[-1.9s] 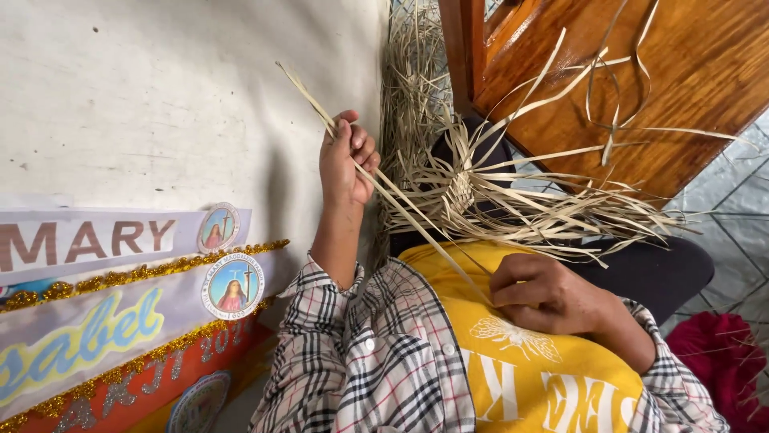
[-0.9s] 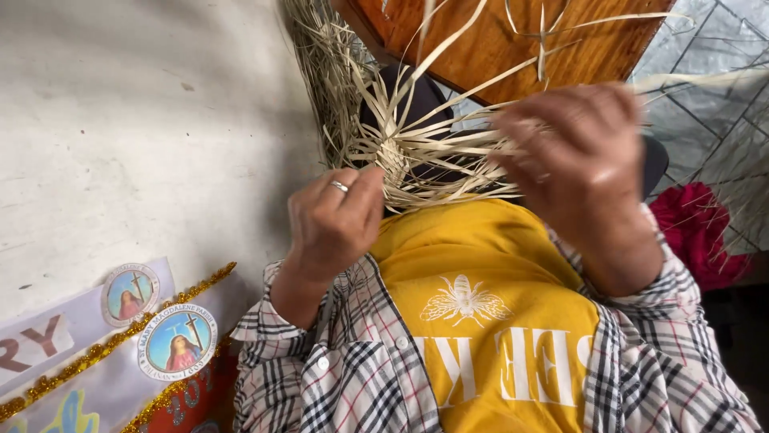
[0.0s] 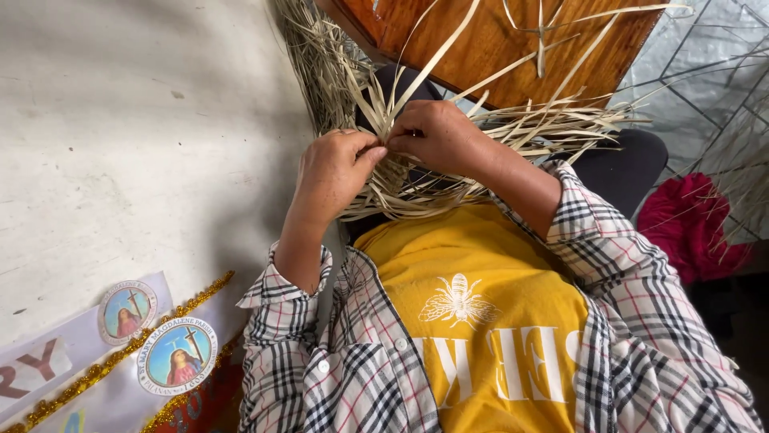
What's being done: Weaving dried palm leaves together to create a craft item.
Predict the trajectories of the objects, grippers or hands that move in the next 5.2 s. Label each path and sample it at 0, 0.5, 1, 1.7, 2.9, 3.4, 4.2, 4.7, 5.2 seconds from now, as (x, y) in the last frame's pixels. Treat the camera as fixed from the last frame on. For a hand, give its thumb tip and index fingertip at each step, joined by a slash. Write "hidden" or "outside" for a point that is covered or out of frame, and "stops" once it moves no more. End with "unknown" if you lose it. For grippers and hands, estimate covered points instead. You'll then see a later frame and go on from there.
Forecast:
woven palm leaf piece with loose strands: (389, 166) (390, 171) (388, 175) (381, 171) (382, 182) (391, 172) (388, 170) (383, 170) (376, 175)
left hand: (381, 148)/(379, 147) (371, 158)/(376, 146) (367, 161)/(367, 156) (354, 158)/(355, 157) (361, 169)/(364, 160) (376, 169)/(364, 166) (375, 137)/(365, 172) (375, 162)/(363, 177) (383, 170)/(382, 160)
right hand: (389, 144)/(393, 144) (382, 154)/(383, 148) (375, 149)/(376, 147) (361, 173)/(367, 166) (387, 184)/(392, 178) (454, 98)/(455, 85) (405, 216)/(396, 213) (456, 71)/(487, 9) (400, 209)/(390, 201)

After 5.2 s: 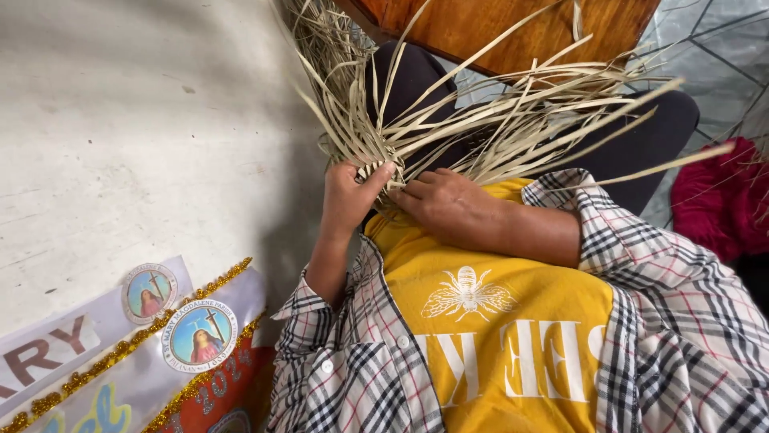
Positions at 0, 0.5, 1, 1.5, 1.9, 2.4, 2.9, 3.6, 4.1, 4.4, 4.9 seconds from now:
woven palm leaf piece with loose strands: (382, 174) (380, 172) (373, 167) (371, 168) (366, 169) (367, 162) (372, 156) (385, 158) (398, 151) (401, 151) (402, 157)
left hand: (390, 169)/(389, 158) (389, 151)/(378, 182) (379, 164)/(366, 150) (381, 169)/(367, 149) (374, 177)/(347, 148) (385, 172)/(356, 142) (390, 157)/(369, 146) (398, 155)/(395, 142) (399, 168)/(394, 167) (395, 164)/(391, 179) (396, 164)/(389, 197)
right hand: (408, 207)/(399, 199) (405, 206)/(398, 200) (396, 157)/(383, 152) (386, 160)/(384, 154) (377, 162)/(377, 156) (364, 152)/(374, 157) (413, 26)/(375, 12) (395, 158)/(400, 155) (328, 205)/(337, 197) (301, 237)/(310, 230) (418, 148)/(417, 141)

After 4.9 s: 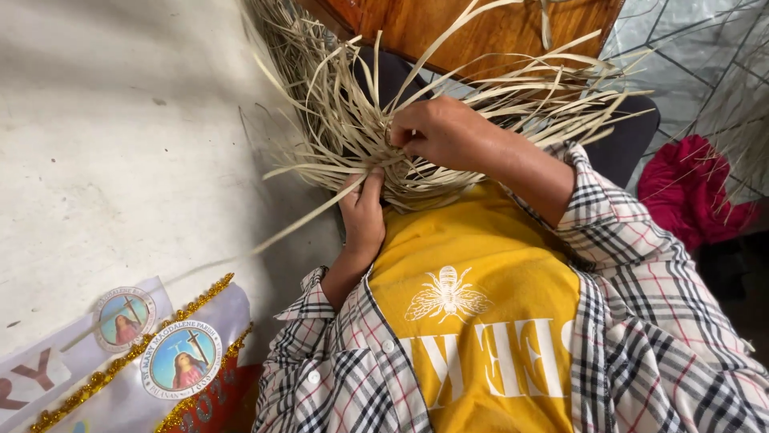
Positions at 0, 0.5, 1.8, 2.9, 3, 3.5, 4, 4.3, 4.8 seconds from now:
woven palm leaf piece with loose strands: (387, 161) (382, 165) (386, 176) (388, 177) (387, 177) (388, 178) (391, 174) (387, 171) (385, 169)
left hand: (382, 168)/(376, 200) (381, 175)/(387, 167) (364, 187)/(362, 190) (365, 186)/(365, 191) (351, 187)/(354, 188) (352, 202)/(359, 197) (380, 182)/(377, 190) (372, 179)/(368, 187) (365, 189)/(369, 198)
right hand: (402, 152)/(401, 146) (393, 158)/(387, 161) (400, 171)/(393, 177) (396, 170)/(396, 178) (397, 170)/(397, 178) (395, 173)/(393, 180) (396, 175)/(387, 178) (418, 137)/(408, 133) (413, 178)/(411, 176)

